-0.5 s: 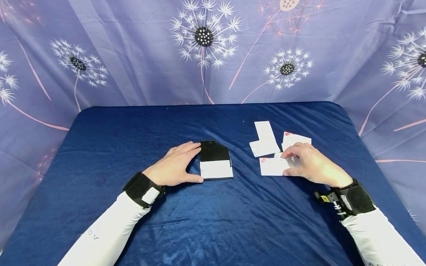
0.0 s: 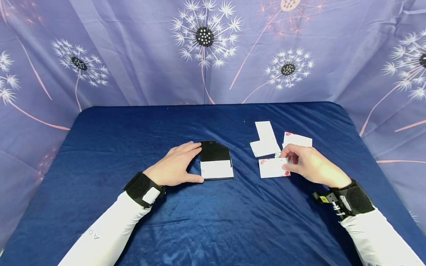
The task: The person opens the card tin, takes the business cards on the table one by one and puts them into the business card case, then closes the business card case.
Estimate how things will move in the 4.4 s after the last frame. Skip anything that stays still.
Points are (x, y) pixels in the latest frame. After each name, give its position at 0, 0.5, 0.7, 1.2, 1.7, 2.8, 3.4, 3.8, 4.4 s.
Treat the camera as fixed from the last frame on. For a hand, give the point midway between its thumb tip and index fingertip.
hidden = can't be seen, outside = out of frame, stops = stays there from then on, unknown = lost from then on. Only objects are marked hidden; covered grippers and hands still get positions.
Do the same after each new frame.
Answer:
white business card with red flowers: (274, 168) (274, 167) (272, 164) (260, 150) (244, 144) (216, 149) (215, 154) (216, 159) (216, 166)
right hand: (286, 164) (288, 158) (285, 155) (274, 143) (259, 136) (229, 140) (228, 145) (227, 149) (228, 156)

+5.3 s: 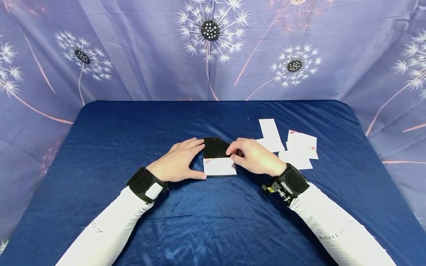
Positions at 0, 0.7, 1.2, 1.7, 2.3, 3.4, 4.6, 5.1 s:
white business card with green leaves: (269, 146) (269, 146) (269, 146) (269, 146) (269, 145) (266, 142) (249, 138) (236, 140)
right hand: (232, 157) (248, 149) (267, 141) (276, 142) (277, 143) (280, 133) (264, 129) (251, 131)

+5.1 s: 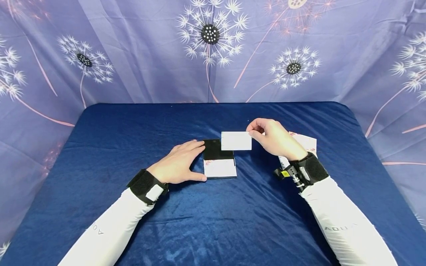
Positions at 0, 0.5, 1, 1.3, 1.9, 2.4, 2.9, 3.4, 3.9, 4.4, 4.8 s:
white business card with green leaves: (236, 141) (225, 144) (219, 150) (219, 153) (220, 162) (219, 166) stops
right hand: (251, 132) (239, 135) (233, 141) (232, 144) (233, 152) (232, 157) (233, 160) (236, 154) (250, 143) (270, 133) (275, 137)

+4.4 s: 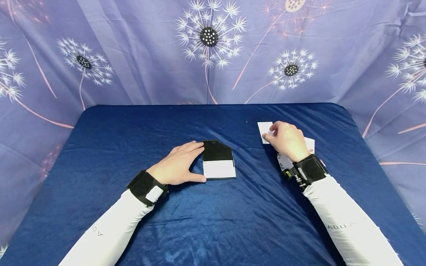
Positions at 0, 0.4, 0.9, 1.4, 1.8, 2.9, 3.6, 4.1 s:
white business card with yellow mark: (267, 132) (268, 132) (266, 131) (263, 129) (257, 128) (237, 134) (222, 145) (218, 153)
right hand: (269, 134) (273, 138) (274, 133) (276, 128) (272, 126) (251, 128) (233, 138) (228, 145)

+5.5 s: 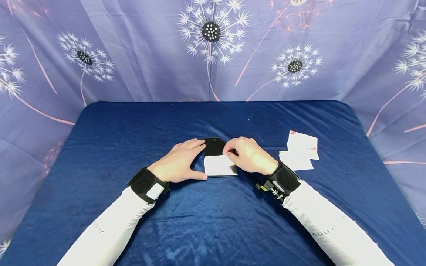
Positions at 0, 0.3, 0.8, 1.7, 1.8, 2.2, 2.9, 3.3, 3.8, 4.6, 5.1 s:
white business card with red flowers: (303, 140) (303, 140) (303, 140) (303, 140) (303, 140) (303, 140) (305, 141) (306, 141) (305, 139) (290, 134) (274, 133)
right hand: (228, 155) (227, 157) (230, 155) (265, 139) (271, 137) (294, 133) (311, 140) (314, 140) (317, 133) (302, 127) (286, 125)

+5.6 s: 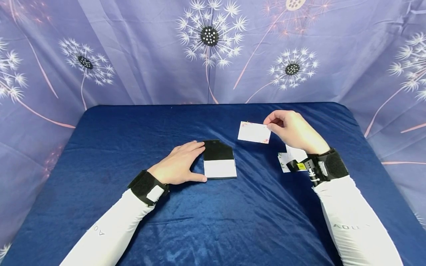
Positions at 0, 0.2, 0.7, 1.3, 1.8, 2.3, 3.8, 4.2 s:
white business card with red flowers: (254, 132) (248, 133) (233, 138) (221, 145) (218, 152) (219, 160) (220, 168) (220, 168)
right hand: (269, 125) (262, 125) (247, 130) (234, 136) (229, 143) (229, 150) (231, 155) (246, 146)

